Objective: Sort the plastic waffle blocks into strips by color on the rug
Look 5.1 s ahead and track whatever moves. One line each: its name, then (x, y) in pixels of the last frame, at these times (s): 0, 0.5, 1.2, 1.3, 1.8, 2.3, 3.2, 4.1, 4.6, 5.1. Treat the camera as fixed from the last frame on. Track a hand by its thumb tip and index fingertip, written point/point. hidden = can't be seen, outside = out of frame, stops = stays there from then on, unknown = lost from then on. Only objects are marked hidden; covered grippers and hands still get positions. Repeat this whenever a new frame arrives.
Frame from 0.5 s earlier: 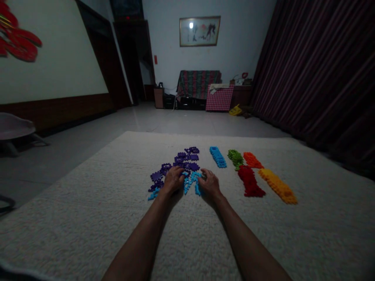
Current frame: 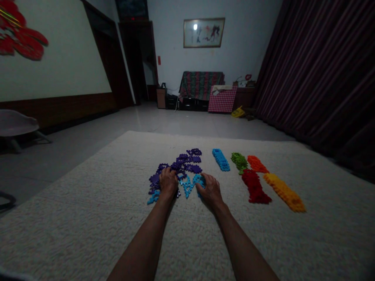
light blue square waffle block: (199, 180) (215, 171) (218, 175) (219, 176) (226, 170) (226, 170) (226, 170) (226, 170) hidden hidden
light blue triangular waffle block: (185, 182) (185, 182) (185, 182) (185, 182) (185, 182) (185, 182) (199, 174) (211, 175) (228, 172) (228, 172)
left hand: (174, 175)/(177, 174) (182, 177)/(185, 175) (181, 177)/(185, 175) (181, 177)/(186, 175) (181, 177)/(185, 175) (179, 177)/(181, 176) stops
right hand: (198, 183)/(200, 174) (213, 173)/(218, 168) (216, 178)/(221, 171) (218, 180)/(221, 171) (224, 172)/(228, 164) (214, 172)/(212, 166) (203, 172)/(201, 172) (209, 178)/(213, 173) (226, 173)/(231, 166) (226, 173)/(230, 166)

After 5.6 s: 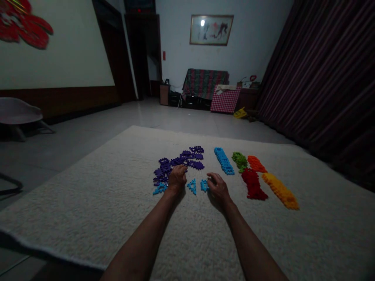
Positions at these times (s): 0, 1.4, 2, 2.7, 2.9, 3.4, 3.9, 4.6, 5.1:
light blue square waffle block: (205, 186) (200, 181) (198, 180) (211, 177) (211, 178) (216, 180) (215, 180) (218, 177) (218, 177)
light blue triangular waffle block: (192, 186) (194, 182) (193, 178) (205, 176) (205, 177) stops
light blue triangular waffle block: (161, 188) (192, 179) (193, 172) (201, 178) hidden hidden hidden hidden hidden
left hand: (180, 174)/(187, 169) (187, 180)/(193, 175) (187, 174)/(192, 167) (202, 180)/(204, 174) (202, 182)/(206, 174) (202, 180)/(207, 176) stops
right hand: (209, 181)/(206, 175) (199, 182)/(196, 176) (197, 182)/(196, 179) (211, 180)/(209, 174) (211, 180)/(207, 175) (213, 182)/(212, 175) (215, 184)/(212, 175) (216, 176)/(213, 173) (217, 173)/(218, 170)

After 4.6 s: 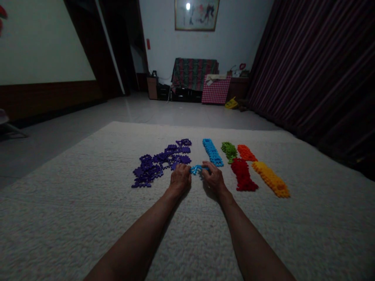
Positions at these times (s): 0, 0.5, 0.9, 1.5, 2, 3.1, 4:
light blue square waffle block: (204, 170) (205, 171) (202, 169) (206, 165) (218, 164) stops
right hand: (203, 169)/(200, 167) (204, 166)/(205, 162) (197, 170)/(204, 161) (203, 167)/(208, 160) (215, 165)/(219, 159) (198, 167)/(196, 163) (200, 162)/(200, 160)

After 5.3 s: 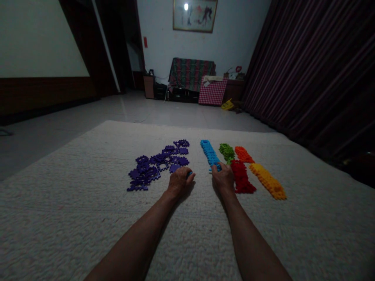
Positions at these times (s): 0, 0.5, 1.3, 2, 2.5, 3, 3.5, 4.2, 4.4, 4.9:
light blue triangular waffle block: (190, 173) (190, 173) (190, 173) (190, 173) (189, 172) (188, 171) (194, 166) (196, 166) (196, 166) (219, 171)
left hand: (192, 174)/(191, 175) (191, 174)/(192, 170) (190, 174)/(193, 171) (190, 174)/(192, 171) (190, 173)/(193, 170) (186, 162)/(189, 160) (192, 172)/(193, 163) (192, 171)/(196, 169) (195, 173)/(194, 164) (194, 173)/(193, 164)
right hand: (216, 166)/(216, 164) (214, 167)/(218, 161) (217, 168)/(219, 167) (212, 166)/(221, 166) (212, 167)/(221, 163) (188, 175)/(188, 165) (194, 167)/(196, 164) (193, 167)/(196, 163) (193, 168)/(196, 164) (216, 168)/(220, 165)

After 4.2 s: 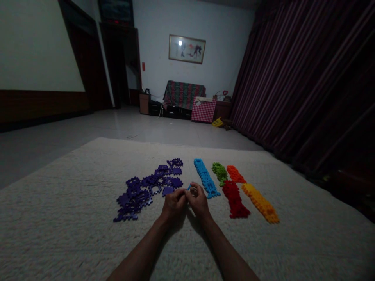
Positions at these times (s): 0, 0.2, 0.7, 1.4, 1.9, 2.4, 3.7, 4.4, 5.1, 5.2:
light blue triangular waffle block: (190, 189) (189, 188) (213, 193) (208, 191) (214, 194) stops
pile of purple waffle blocks: (147, 188) (147, 188) (147, 188) (147, 188) (156, 182) (168, 169) (161, 177) (164, 176) (160, 182) (160, 182)
left hand: (186, 195)/(189, 191) (188, 197)/(187, 186) (187, 196)/(187, 186) (184, 194)/(187, 189) (141, 182)/(136, 179) (162, 170)/(162, 166) (154, 178)/(153, 168) (156, 196)/(155, 175) (158, 165)/(159, 163) (158, 165)/(159, 163)
right hand: (187, 190)/(190, 184) (186, 191)/(190, 186) (210, 190)/(213, 186) (203, 190)/(204, 184) (169, 195)/(174, 178) (173, 178)/(174, 168) (177, 159)/(178, 157) (179, 159)/(181, 157) (181, 158)/(180, 157) (182, 158)/(180, 156)

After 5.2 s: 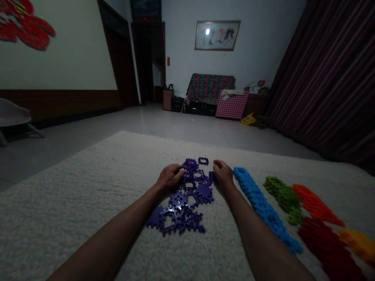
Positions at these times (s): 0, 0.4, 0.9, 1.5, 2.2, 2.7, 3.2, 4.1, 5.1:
pile of purple waffle blocks: (186, 196) (185, 196) (184, 197) (182, 199) stops
purple square waffle block: (203, 161) (201, 161) (195, 164) (194, 165) (205, 166) (205, 165) (214, 166) (210, 164) hidden
left hand: (183, 171)/(184, 168) (181, 169)/(182, 162) (177, 165)/(179, 160) (173, 163)/(175, 160) (175, 164)/(176, 161) (174, 165)/(176, 161) (175, 165)/(176, 161) (175, 166)/(177, 162) (169, 164)/(172, 161)
right hand: (215, 164)/(212, 161) (203, 163)/(201, 162) (205, 166)/(205, 165) (198, 167)/(193, 164) (209, 160)/(205, 160) (201, 168)/(207, 165) (208, 167)/(210, 165) (204, 163)/(206, 158) (210, 169)/(212, 164)

